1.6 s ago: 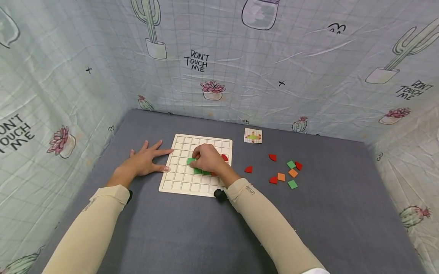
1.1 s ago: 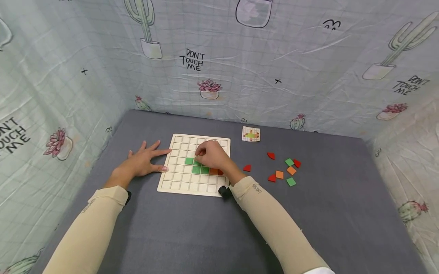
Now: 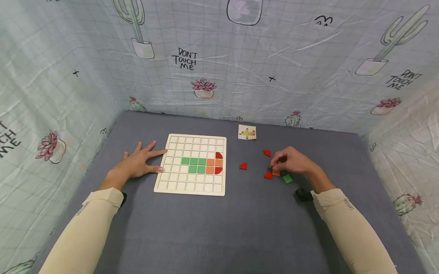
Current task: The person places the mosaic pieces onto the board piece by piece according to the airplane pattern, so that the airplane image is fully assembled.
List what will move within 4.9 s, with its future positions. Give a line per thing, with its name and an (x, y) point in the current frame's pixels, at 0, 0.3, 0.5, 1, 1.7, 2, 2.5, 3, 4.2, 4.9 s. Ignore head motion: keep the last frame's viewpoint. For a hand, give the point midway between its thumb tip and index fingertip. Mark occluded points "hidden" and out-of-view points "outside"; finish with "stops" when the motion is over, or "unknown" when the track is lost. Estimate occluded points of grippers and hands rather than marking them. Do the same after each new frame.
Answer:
green square tile: (287, 179) (287, 179) (287, 179) (286, 178) (279, 175) (272, 174) (259, 175) (245, 174) (222, 173) (213, 171)
right hand: (271, 169) (286, 177) (289, 179) (288, 182) (280, 180) (274, 178) (261, 180) (246, 179) (223, 176) (214, 175)

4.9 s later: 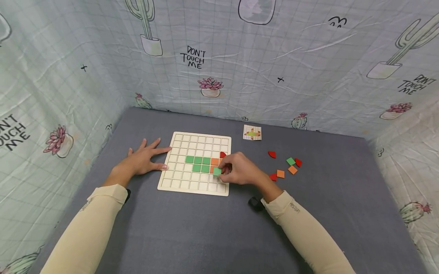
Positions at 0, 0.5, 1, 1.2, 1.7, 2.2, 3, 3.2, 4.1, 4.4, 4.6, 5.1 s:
green square tile: (217, 171) (210, 170) (205, 170) (202, 170) (198, 168) (194, 167) (190, 166) stops
right hand: (219, 175) (211, 173) (206, 174) (204, 173) (198, 171) (195, 170) (189, 169) (189, 169) (188, 169) (188, 170) (188, 169) (191, 166)

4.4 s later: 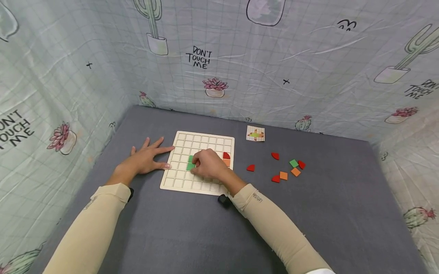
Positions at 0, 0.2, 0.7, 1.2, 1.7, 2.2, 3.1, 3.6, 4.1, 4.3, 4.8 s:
green square tile: (294, 163) (294, 163) (294, 163) (294, 163) (294, 163) (294, 163) (293, 162) (287, 161) (277, 162) (273, 161) (261, 163)
right hand: (191, 169) (191, 169) (194, 166) (230, 156) (277, 155) (298, 162) (294, 164) (288, 164) (279, 164) (275, 164) (262, 166)

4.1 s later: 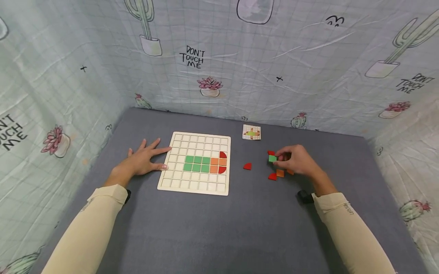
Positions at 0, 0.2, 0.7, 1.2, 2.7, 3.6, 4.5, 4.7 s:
green square tile: (272, 159) (268, 159) (257, 160) (244, 162) (211, 164) (195, 163) (182, 163) (181, 163)
right hand: (275, 162) (271, 162) (258, 164) (246, 166) (212, 167) (196, 166) (181, 166) (180, 166)

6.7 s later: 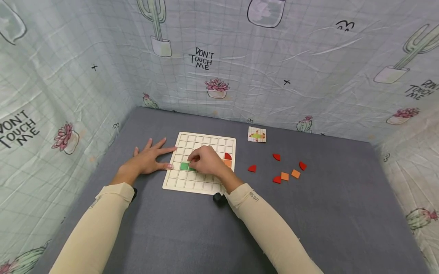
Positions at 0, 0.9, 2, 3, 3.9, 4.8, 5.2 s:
red quarter-circle tile: (252, 169) (252, 169) (249, 168) (232, 166) (217, 164) (202, 161) (195, 160)
right hand: (187, 164) (245, 164) (250, 170) (233, 168) (218, 166) (203, 164) (195, 162)

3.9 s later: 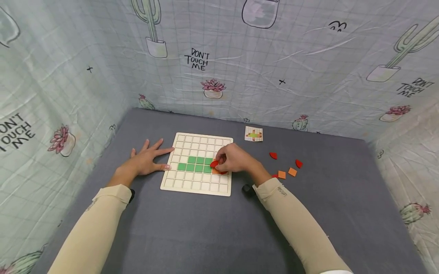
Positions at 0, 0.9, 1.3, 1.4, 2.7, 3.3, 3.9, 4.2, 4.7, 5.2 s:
red quarter-circle tile: (215, 164) (199, 161) (192, 160) (191, 160) (183, 159) stops
right hand: (216, 166) (200, 164) (192, 162) (191, 162) (184, 161) (183, 161) (185, 159) (196, 159) (233, 159) (272, 169)

